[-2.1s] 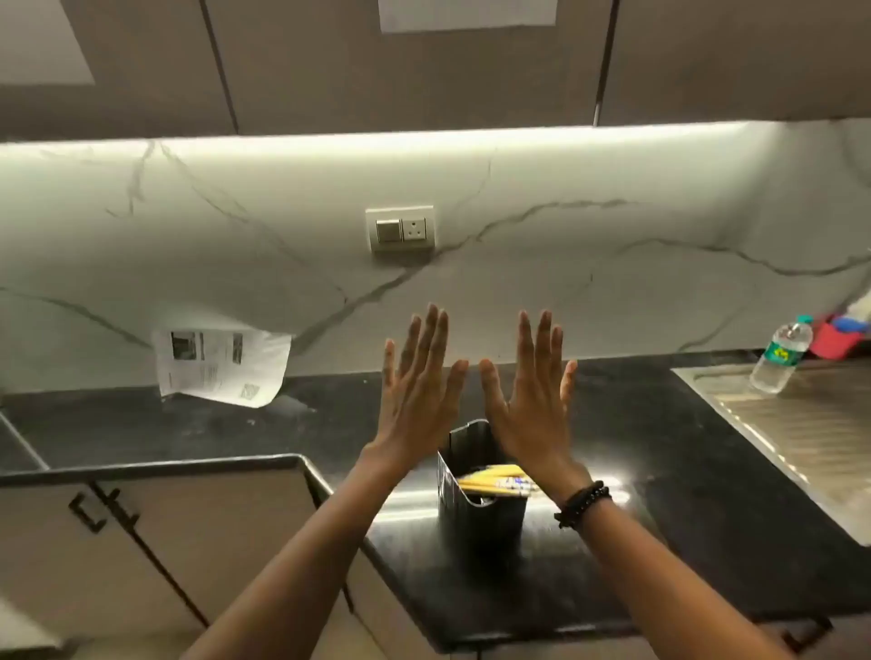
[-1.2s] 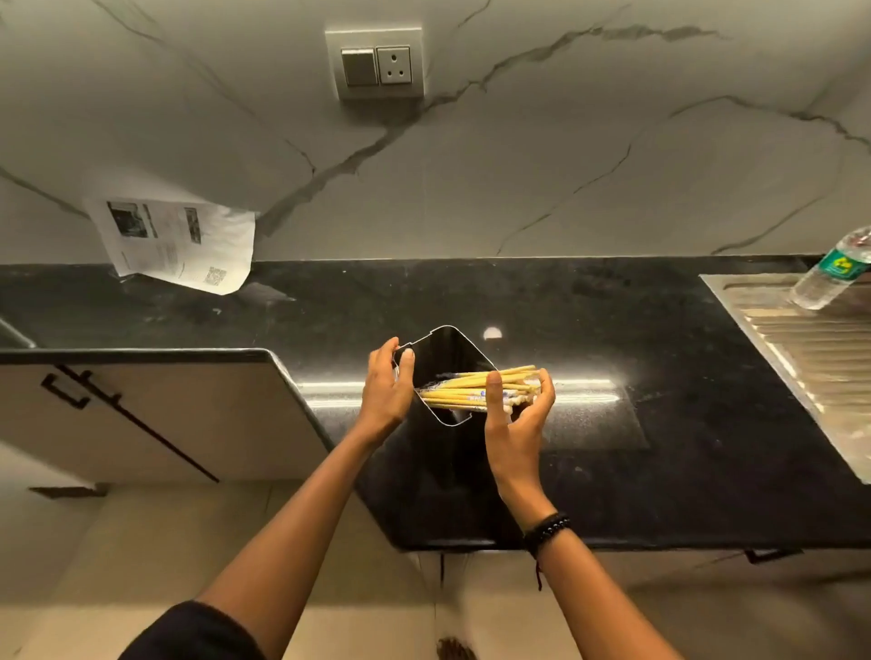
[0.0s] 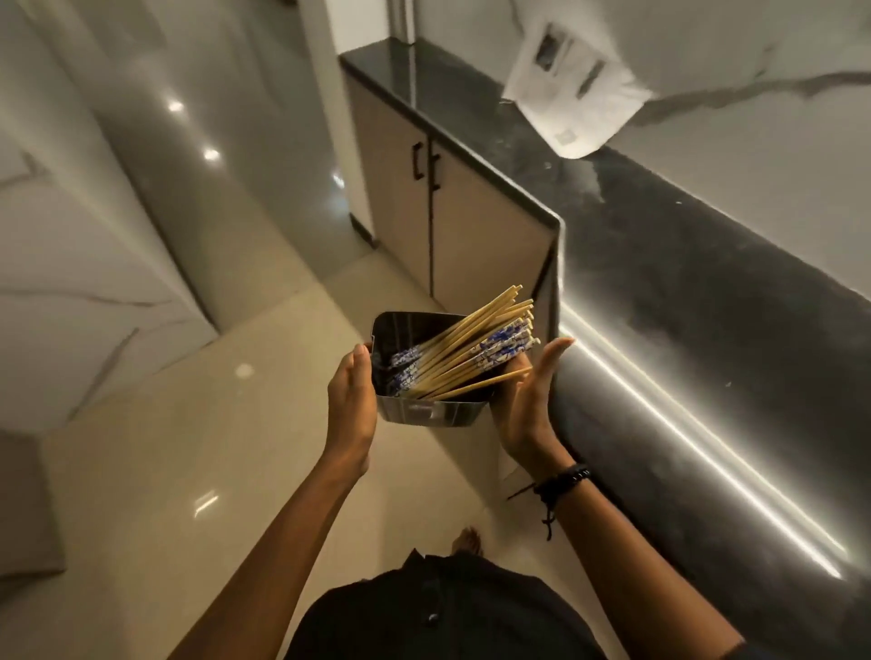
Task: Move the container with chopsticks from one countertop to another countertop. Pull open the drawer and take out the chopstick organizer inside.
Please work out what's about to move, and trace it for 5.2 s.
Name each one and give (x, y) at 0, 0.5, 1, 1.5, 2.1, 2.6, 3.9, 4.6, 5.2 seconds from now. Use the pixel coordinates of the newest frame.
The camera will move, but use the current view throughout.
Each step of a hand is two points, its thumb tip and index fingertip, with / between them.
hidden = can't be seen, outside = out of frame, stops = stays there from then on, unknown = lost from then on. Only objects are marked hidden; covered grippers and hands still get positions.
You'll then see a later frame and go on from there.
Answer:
black plastic container: (433, 373) (119, 573) outside outside outside hidden hidden hidden hidden
large bunch of wooden chopsticks: (465, 348) (173, 503) outside outside outside hidden hidden hidden hidden
left hand: (360, 346)/(377, 341) (10, 613)/(47, 583) outside outside outside unknown
right hand: (534, 334)/(490, 322) (170, 491)/(188, 459) outside outside unknown

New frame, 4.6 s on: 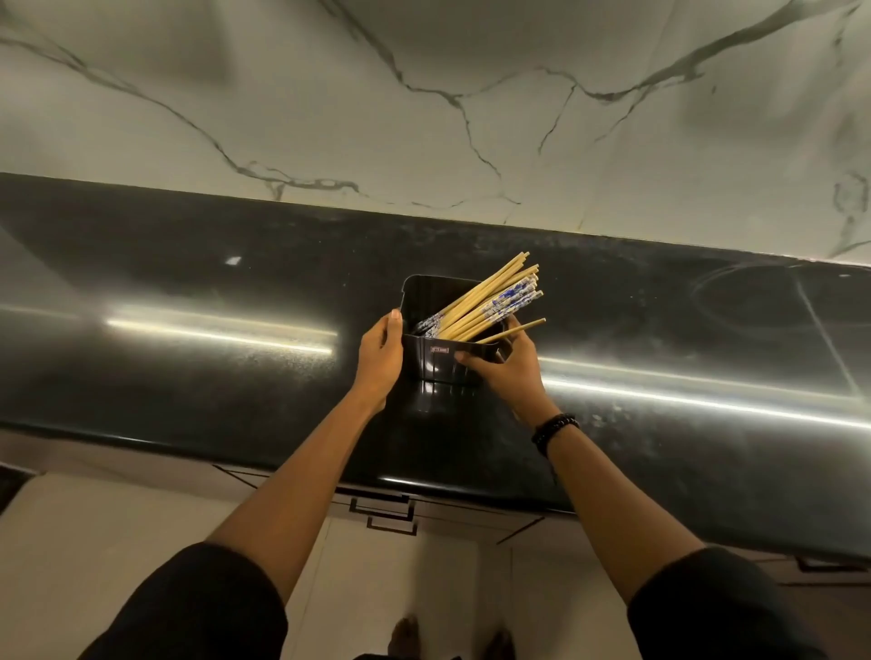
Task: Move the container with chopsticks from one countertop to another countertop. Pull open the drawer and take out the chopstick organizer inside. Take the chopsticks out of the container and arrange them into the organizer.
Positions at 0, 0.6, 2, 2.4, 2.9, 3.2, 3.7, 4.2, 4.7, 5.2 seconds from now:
brown drawer with black handle: (381, 495) (381, 495) (367, 552) (359, 561) stops
white slotted organizer basket: hidden hidden hidden (336, 659) (362, 549) (361, 549) (365, 533) stops
left hand: (398, 314)/(418, 327) (371, 366)/(361, 350) (358, 485)/(357, 434) (350, 552)/(340, 496) (304, 548)/(291, 510) (291, 551)/(284, 536) (326, 526)/(313, 481) (367, 456)/(344, 443) (369, 455)/(343, 450) (369, 453)/(344, 452)
right hand: (460, 359)/(492, 317) (443, 426)/(462, 403) (345, 537)/(359, 572) outside (419, 553)/(434, 516) (424, 568)/(436, 524) (414, 509)/(448, 475) (481, 340)/(508, 325) (485, 303)/(507, 306) (467, 280)/(486, 278)

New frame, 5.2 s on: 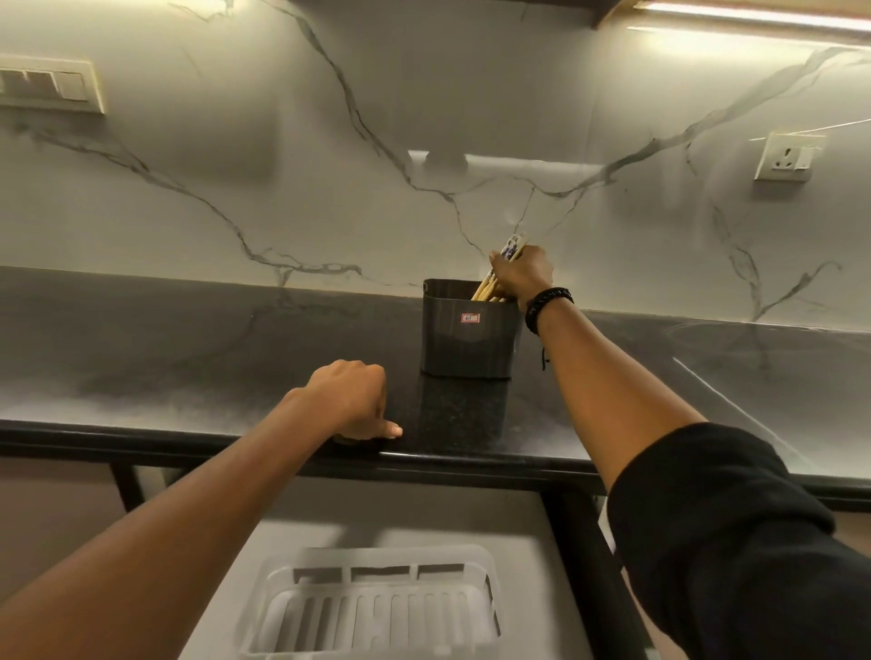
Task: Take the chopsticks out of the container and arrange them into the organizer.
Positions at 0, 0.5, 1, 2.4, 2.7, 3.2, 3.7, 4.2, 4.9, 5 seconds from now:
few blue-patterned wooden chopsticks: (501, 269) (489, 263) (534, 242) (447, 470) (430, 503) (375, 435) (441, 488) (458, 528) (429, 479) (418, 473)
left hand: (402, 426)/(372, 425) (400, 426)/(368, 422) (407, 409)/(380, 421) (423, 495)/(431, 515) (432, 506)/(449, 523) (387, 448)/(410, 448) (435, 494)/(454, 510) (450, 525)/(468, 570) (394, 452)/(417, 441) (380, 451)/(404, 441)
right hand: (492, 254)/(505, 261) (472, 275)/(485, 270) (536, 226)/(541, 224) (499, 454)/(525, 405) (470, 510)/(455, 484) (477, 458)/(469, 437) (441, 510)/(438, 489) (477, 471)/(459, 454) (497, 452)/(478, 438) (520, 432)/(476, 434)

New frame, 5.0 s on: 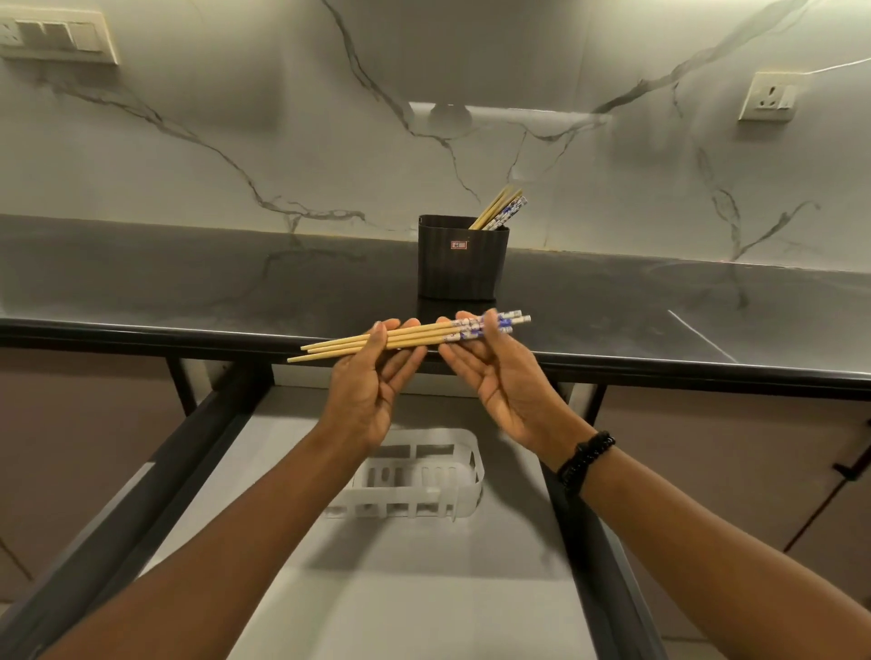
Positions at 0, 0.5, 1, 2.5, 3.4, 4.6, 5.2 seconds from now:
few blue-patterned wooden chopsticks: (411, 336) (391, 336) (375, 347) (379, 460) (381, 478) stops
left hand: (383, 329)/(402, 325) (378, 324)/(396, 322) (374, 333)/(391, 333) (313, 427)/(302, 434) (351, 347)/(344, 360) (397, 334)/(371, 314) (398, 333)/(371, 319)
right hand: (491, 314)/(458, 320) (503, 313)/(467, 310) (472, 348)/(458, 333) (443, 451)/(438, 450) (444, 389)/(446, 386) (492, 186)/(502, 178) (506, 184)/(525, 172)

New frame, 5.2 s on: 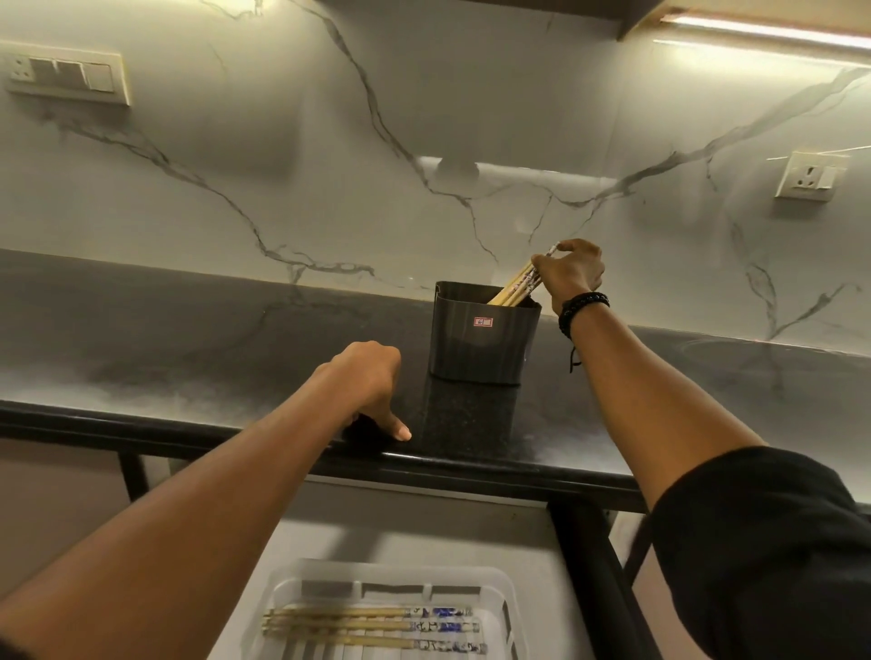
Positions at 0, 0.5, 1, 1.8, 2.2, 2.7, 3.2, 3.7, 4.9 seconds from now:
few blue-patterned wooden chopsticks: hidden hidden (518, 271) (516, 266) (438, 335) (427, 359) (413, 359) (410, 355) (378, 426)
left hand: (410, 433)/(377, 410) (408, 433)/(375, 415) (409, 431)/(372, 420) (478, 298)/(467, 298) (435, 354)/(446, 359) (423, 371)/(438, 380) (411, 375)/(426, 381) (425, 371)/(432, 384) (391, 433)/(413, 432)
right hand: (541, 256)/(561, 244) (526, 239)/(546, 236) (523, 253)/(527, 256) (545, 238)/(537, 240) (554, 248)/(558, 242) (558, 271)/(551, 269) (561, 259)/(564, 255) (616, 246)/(619, 246) (431, 522)/(429, 523)

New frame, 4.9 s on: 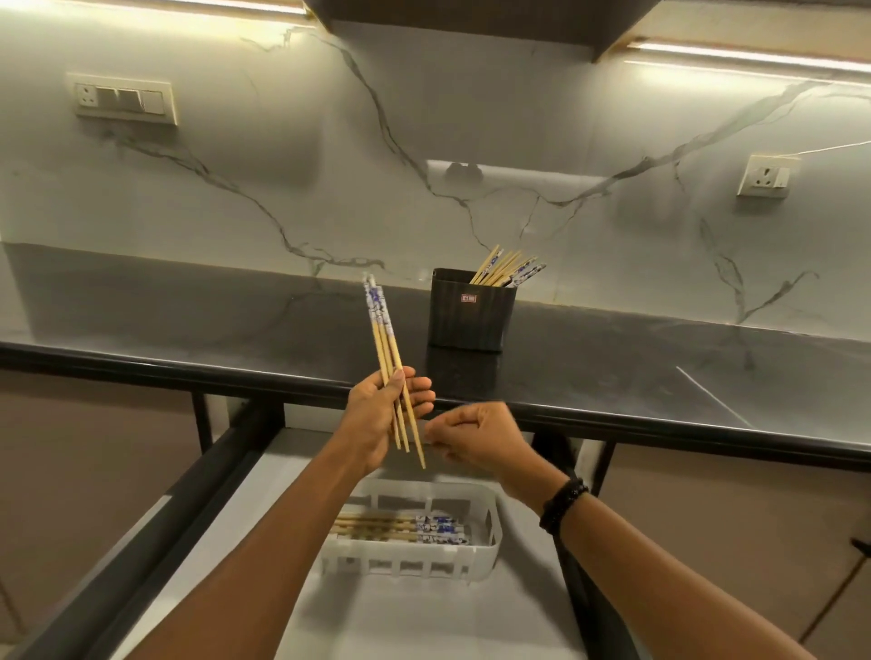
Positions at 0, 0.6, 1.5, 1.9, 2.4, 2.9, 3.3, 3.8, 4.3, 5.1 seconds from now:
few blue-patterned wooden chopsticks: (391, 367) (459, 416) (462, 388) (418, 382) (413, 382) (400, 384) (404, 385) (398, 403) (396, 437) (387, 518)
left hand: (400, 372)/(416, 373) (461, 425)/(479, 441) (448, 388)/(474, 400) (398, 376)/(415, 372) (397, 375)/(410, 374) (392, 374)/(398, 372) (392, 376)/(401, 375) (388, 395)/(396, 395) (320, 415)/(310, 418) (320, 485)/(309, 488)
right hand: (429, 431)/(428, 433) (469, 385)/(458, 390) (492, 374)/(483, 370) (503, 360)/(471, 363) (511, 358)/(481, 356) (493, 370)/(475, 367) (501, 366)/(480, 360) (470, 412)/(465, 402) (480, 435)/(473, 429) (457, 509)/(454, 508)

